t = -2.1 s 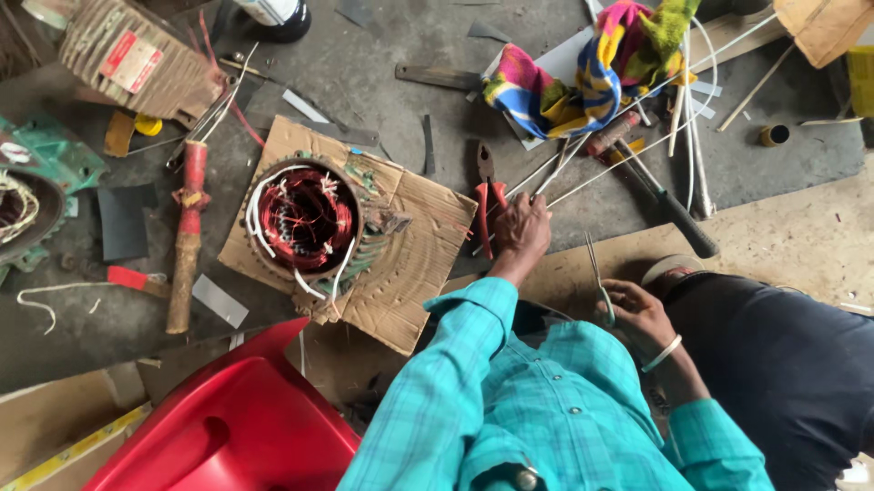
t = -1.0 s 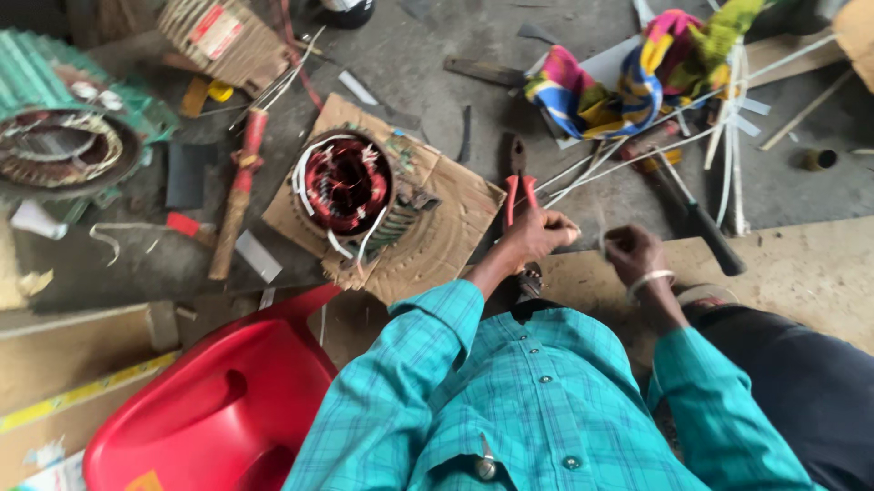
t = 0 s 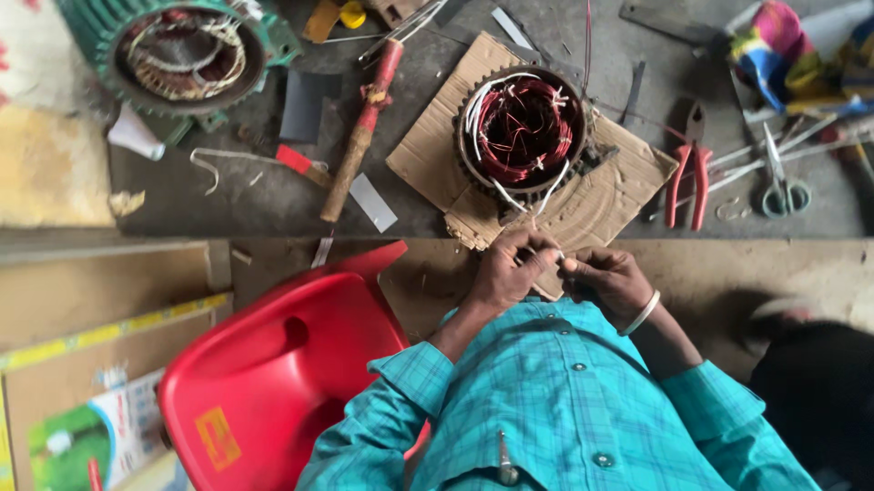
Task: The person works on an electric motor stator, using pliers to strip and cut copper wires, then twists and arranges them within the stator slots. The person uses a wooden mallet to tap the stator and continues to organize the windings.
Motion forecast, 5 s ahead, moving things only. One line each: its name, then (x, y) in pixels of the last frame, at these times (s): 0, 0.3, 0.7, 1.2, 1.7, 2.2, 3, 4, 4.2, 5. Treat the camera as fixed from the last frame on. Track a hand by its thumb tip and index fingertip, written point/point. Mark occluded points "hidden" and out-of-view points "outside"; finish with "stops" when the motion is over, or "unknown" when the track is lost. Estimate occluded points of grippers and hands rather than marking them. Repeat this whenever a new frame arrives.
white-sleeved copper wire lead: (553, 191) (533, 183) (532, 180) (532, 179) (533, 178) (534, 180) (534, 179) (535, 179) (534, 179) (543, 182)
left hand: (552, 253)/(552, 248) (495, 207)/(500, 188) (497, 211)/(499, 195) (501, 212)/(502, 196) (501, 209)/(502, 195) (503, 211)/(502, 197) (501, 210)/(502, 196) (502, 211)/(503, 195) (502, 211)/(502, 196) (495, 204)/(506, 197)
right hand: (570, 263)/(564, 265) (520, 241)/(521, 244) (511, 237)/(518, 234) (506, 234)/(514, 235) (507, 231)/(513, 233) (508, 229)/(515, 235) (508, 231)/(515, 228) (504, 229)/(512, 234) (505, 228)/(512, 236) (527, 221)/(519, 226)

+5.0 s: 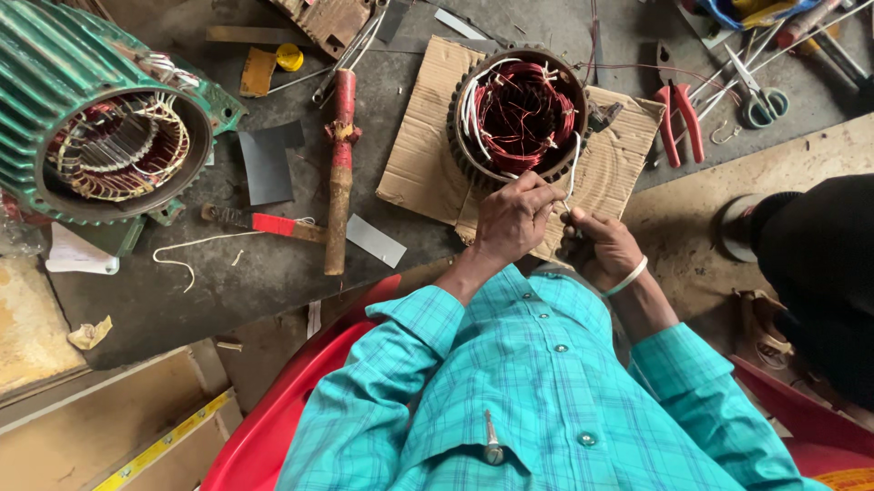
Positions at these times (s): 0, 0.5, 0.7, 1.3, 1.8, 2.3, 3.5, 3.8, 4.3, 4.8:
green-handled scissors: (757, 93) (757, 93) (757, 93) (757, 93) (779, 99) (766, 97) (637, 232) (637, 236) (787, 115) (771, 95)
white-sleeved copper wire lead: hidden hidden hidden (513, 182) (548, 188) (552, 205) (547, 197) stops
left hand: (553, 204)/(563, 194) (552, 210)/(563, 192) (555, 213)/(562, 191) (583, 223)/(558, 204) (604, 223)/(586, 195) (604, 231)/(592, 239) (584, 235)/(581, 240) (582, 236)/(579, 240) (525, 239)/(516, 231) (528, 192)/(538, 181)
right hand: (578, 210)/(569, 217) (572, 211)/(564, 211) (566, 214)/(569, 213) (681, 229)/(678, 227) (773, 136)/(787, 116) (760, 111)/(786, 97) (643, 245)/(608, 223) (638, 244)/(605, 228) (784, 137)/(782, 131) (650, 192)/(638, 163)

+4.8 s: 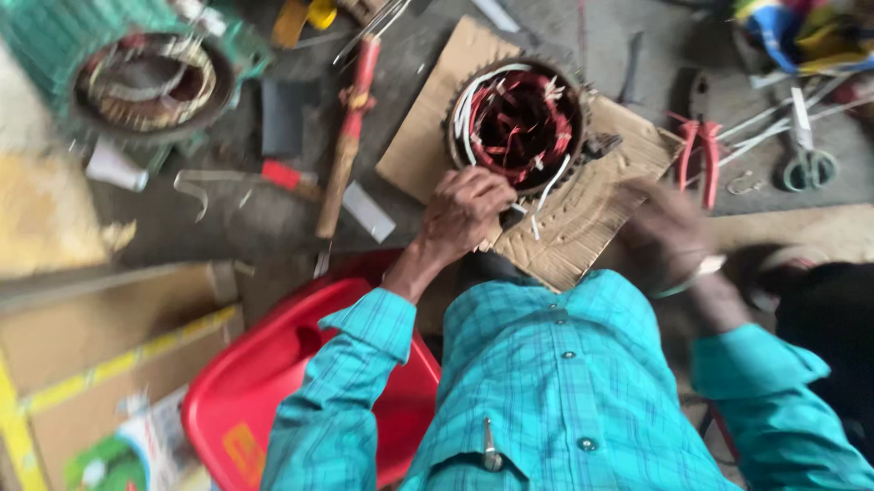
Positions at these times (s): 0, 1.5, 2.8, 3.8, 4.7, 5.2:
white-sleeved copper wire lead: (549, 190) (555, 191) (555, 189) (566, 182) stops
left hand: (499, 204)/(510, 195) (507, 205)/(511, 191) (503, 194)/(510, 189) (512, 196)/(517, 191) stops
right hand: (625, 229)/(618, 198) (529, 212)/(535, 207) (523, 206)/(528, 199) stops

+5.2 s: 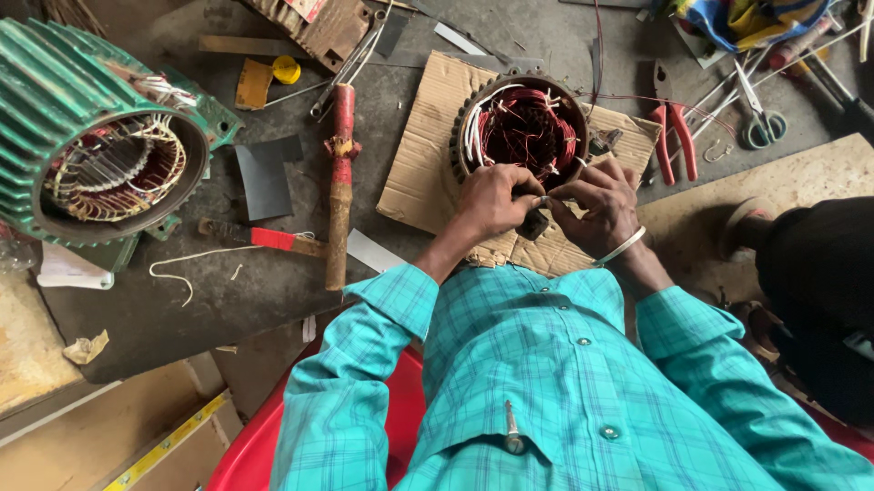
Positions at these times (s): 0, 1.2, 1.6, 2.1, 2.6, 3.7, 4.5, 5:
white-sleeved copper wire lead: (574, 175) (555, 192) (556, 195) (559, 197) (556, 200) (566, 195) (538, 207) (521, 200)
left hand: (540, 202)/(541, 192) (538, 197)/(543, 186) (544, 196)/(545, 184) (532, 200)/(543, 196) (541, 205)/(541, 196) (560, 204)/(555, 194) (530, 216)/(527, 197) (525, 220)/(513, 192)
right hand: (551, 207)/(556, 199) (551, 200)/(554, 193) (551, 203)/(558, 195) (558, 208)/(566, 197) (564, 210)/(561, 195) (573, 202)/(572, 193) (545, 211)/(538, 197) (534, 200)/(544, 202)

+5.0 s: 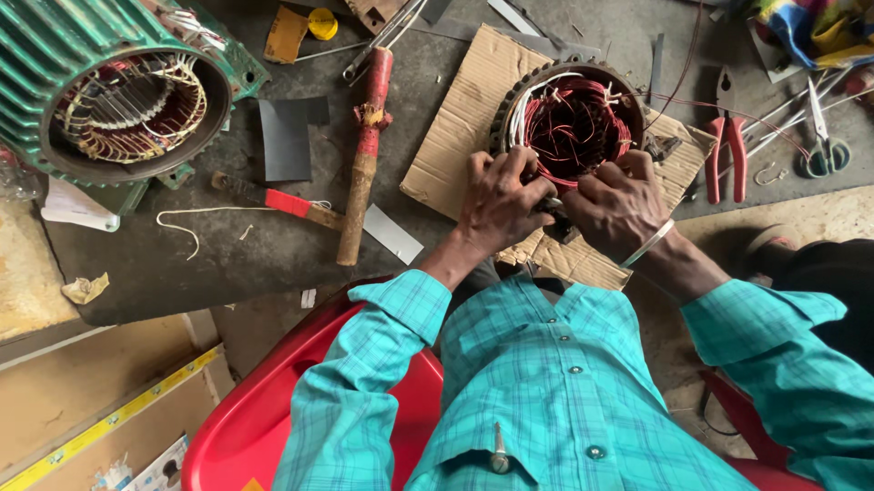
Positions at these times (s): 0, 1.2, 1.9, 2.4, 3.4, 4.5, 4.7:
white-sleeved copper wire lead: (557, 203) (569, 201) (564, 195) (562, 195) hidden (576, 201) (571, 198)
right hand: (572, 205)/(582, 210) (573, 204)/(602, 206) (570, 200)/(586, 192) (570, 202)/(589, 200) (580, 198)/(587, 195) (594, 206)/(609, 206) (584, 205)/(606, 204)

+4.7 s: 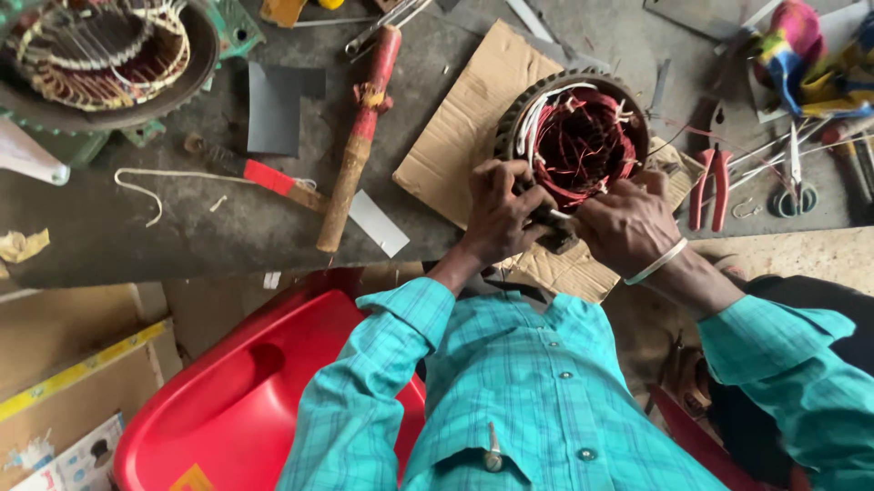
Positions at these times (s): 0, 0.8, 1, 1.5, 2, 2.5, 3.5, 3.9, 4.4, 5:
white-sleeved copper wire lead: (563, 215) (564, 214) (561, 211) (564, 212) (561, 212) (593, 223) (616, 234) (620, 220) (617, 225) (616, 227)
left hand: (549, 227)/(546, 205) (546, 227)/(541, 204) (543, 223)/(542, 201) (550, 223)/(545, 201) (550, 226)/(545, 204) (553, 228)/(544, 204) (607, 238)/(601, 227) (592, 221)/(610, 210) (612, 224)/(603, 216) (615, 231)/(605, 224)
right hand: (574, 224)/(595, 226) (583, 225)/(595, 222) (581, 229)/(590, 228) (581, 223)/(596, 224) (585, 228)/(595, 226) (623, 246)/(628, 204) (623, 241)/(623, 222) (632, 226)/(632, 215) (624, 229)/(625, 220) (620, 233)/(625, 226)

